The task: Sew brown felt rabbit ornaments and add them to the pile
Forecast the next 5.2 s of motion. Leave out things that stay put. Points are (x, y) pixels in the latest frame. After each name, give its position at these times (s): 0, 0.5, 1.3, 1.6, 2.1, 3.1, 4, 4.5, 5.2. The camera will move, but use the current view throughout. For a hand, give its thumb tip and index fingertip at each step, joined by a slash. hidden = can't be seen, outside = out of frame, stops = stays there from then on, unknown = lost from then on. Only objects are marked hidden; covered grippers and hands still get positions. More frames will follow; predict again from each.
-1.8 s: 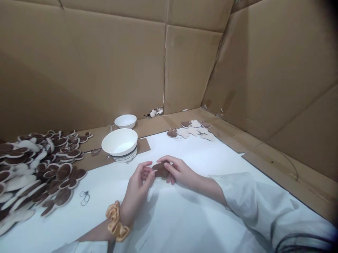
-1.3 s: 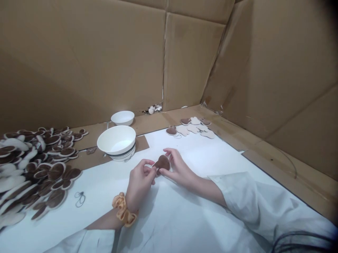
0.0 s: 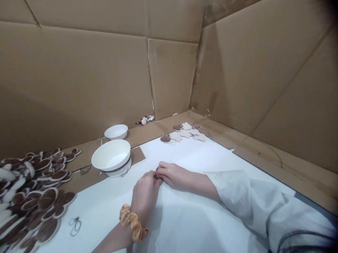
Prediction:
brown felt rabbit ornament: (158, 176) (157, 177) (157, 175) (162, 173) (162, 173) (164, 173) (165, 171) (165, 171) (163, 172)
left hand: (158, 179)/(159, 182) (157, 181)/(160, 182) (160, 179)/(161, 180) (161, 180)/(161, 175) stops
right hand: (161, 177)/(158, 182) (161, 179)/(157, 182) (162, 178)/(158, 182) (166, 173)/(164, 179) (165, 175)/(163, 180) (171, 169)/(169, 176) (170, 167)/(170, 173) (167, 167)/(163, 165) (164, 173)/(163, 173)

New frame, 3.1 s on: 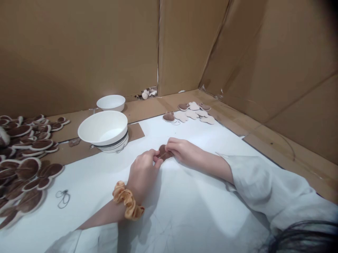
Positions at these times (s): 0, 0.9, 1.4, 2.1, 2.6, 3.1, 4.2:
left hand: (159, 159)/(161, 156) (157, 154)/(158, 157) (158, 154)/(159, 156) stops
right hand: (171, 149)/(169, 156) (171, 147)/(170, 154) (168, 147)/(164, 145) (164, 153)/(163, 153) (165, 148)/(162, 148) (162, 153)/(161, 155) (162, 152)/(162, 156)

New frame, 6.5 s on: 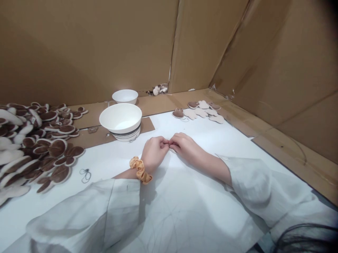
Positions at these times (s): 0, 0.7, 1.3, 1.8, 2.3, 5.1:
brown felt rabbit ornament: (167, 144) (168, 145) (169, 148) (168, 149) (169, 153) (152, 151)
dark sewing thread with needle: hidden hidden (135, 137) (137, 138) (138, 139) (140, 156)
large white bowl wound with dark thread: (121, 121) (127, 119) (131, 114) stops
left hand: (167, 146)/(171, 146) (138, 122)/(134, 120) (122, 120)/(124, 122) (142, 137)/(134, 137) (139, 132)/(140, 134) (142, 181)/(147, 177)
right hand: (171, 145)/(170, 148) (171, 146)/(168, 150) (172, 148)/(170, 151) (172, 150)/(169, 152) (167, 151)/(167, 155) (152, 152)/(150, 152)

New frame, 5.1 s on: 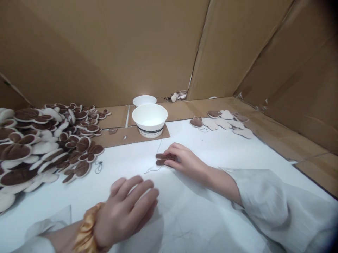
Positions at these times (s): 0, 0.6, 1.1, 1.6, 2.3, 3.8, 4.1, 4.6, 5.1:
brown felt rabbit ornament: (165, 159) (172, 162) (170, 164) (164, 164) (164, 166) (169, 164) (170, 164) stops
dark sewing thread with needle: (154, 164) (153, 158) (148, 151) stops
left hand: (153, 191)/(159, 188) (139, 161)/(140, 158) (78, 144)/(74, 132) (160, 166)/(163, 164) (163, 168)/(167, 164) (163, 168)/(166, 165) (163, 168)/(165, 165) (166, 166)/(164, 166) (165, 160)/(164, 165)
right hand: (166, 160)/(163, 160) (175, 164)/(172, 163) (172, 167)/(171, 168) (173, 168)/(168, 173) (168, 166)/(165, 171) (173, 168)/(171, 169) (179, 165)/(176, 169) (179, 162)/(178, 169) (180, 159)/(179, 166)

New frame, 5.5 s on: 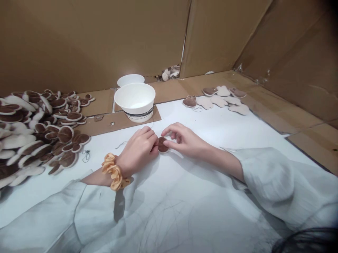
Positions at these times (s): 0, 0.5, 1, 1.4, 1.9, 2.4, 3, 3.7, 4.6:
brown felt rabbit ornament: (162, 145) (165, 143) (166, 145) (164, 146) (164, 147) (163, 147) (164, 144) (164, 143) (141, 136)
dark sewing thread with needle: (137, 135) (137, 135) (137, 135) (137, 135) (137, 135) (137, 135) (137, 135) (137, 135) (129, 145)
left hand: (156, 144)/(156, 148) (156, 144)/(157, 147) (157, 145)/(158, 148) (159, 146)/(161, 146) (163, 148)/(162, 148) (163, 150)/(158, 151) (151, 137)/(151, 134) (120, 139)/(121, 137) (120, 146)/(122, 154)
right hand: (167, 141)/(163, 138) (162, 152)/(160, 142) (163, 152)/(166, 147) (163, 150)/(168, 147) (163, 152)/(169, 148) (163, 153)/(164, 147) (167, 148)/(169, 146) (165, 147)/(169, 146) (139, 133)/(145, 135)

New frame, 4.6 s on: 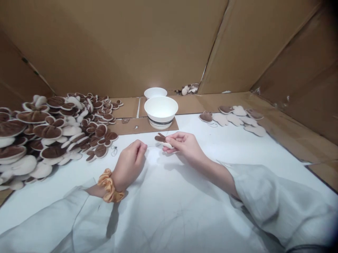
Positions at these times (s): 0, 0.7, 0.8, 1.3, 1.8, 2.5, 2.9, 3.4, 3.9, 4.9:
brown felt rabbit ornament: (164, 141) (157, 145) (158, 144) (154, 159) (153, 160) (155, 161) (154, 161) (150, 165) (158, 149) (158, 150)
dark sewing thread with needle: (151, 147) (145, 150) (148, 150) (161, 142) (162, 142) (162, 143) (162, 143) (164, 145) hidden hidden
left hand: (145, 146)/(144, 153) (141, 150)/(143, 151) (142, 151)/(145, 153) (149, 152)/(151, 154) (153, 154)/(152, 158) (156, 158)/(155, 164) (155, 155)/(154, 162) (151, 151)/(150, 156) (155, 164)/(157, 167) (146, 148)/(146, 154)
right hand: (164, 138)/(167, 140) (156, 142)/(160, 145) (158, 142)/(161, 144) (151, 155)/(155, 156) (152, 158)/(155, 160) (151, 159)/(156, 160) (150, 161)/(155, 162) (154, 167)/(156, 168) (159, 151)/(162, 152) (159, 150)/(163, 151)

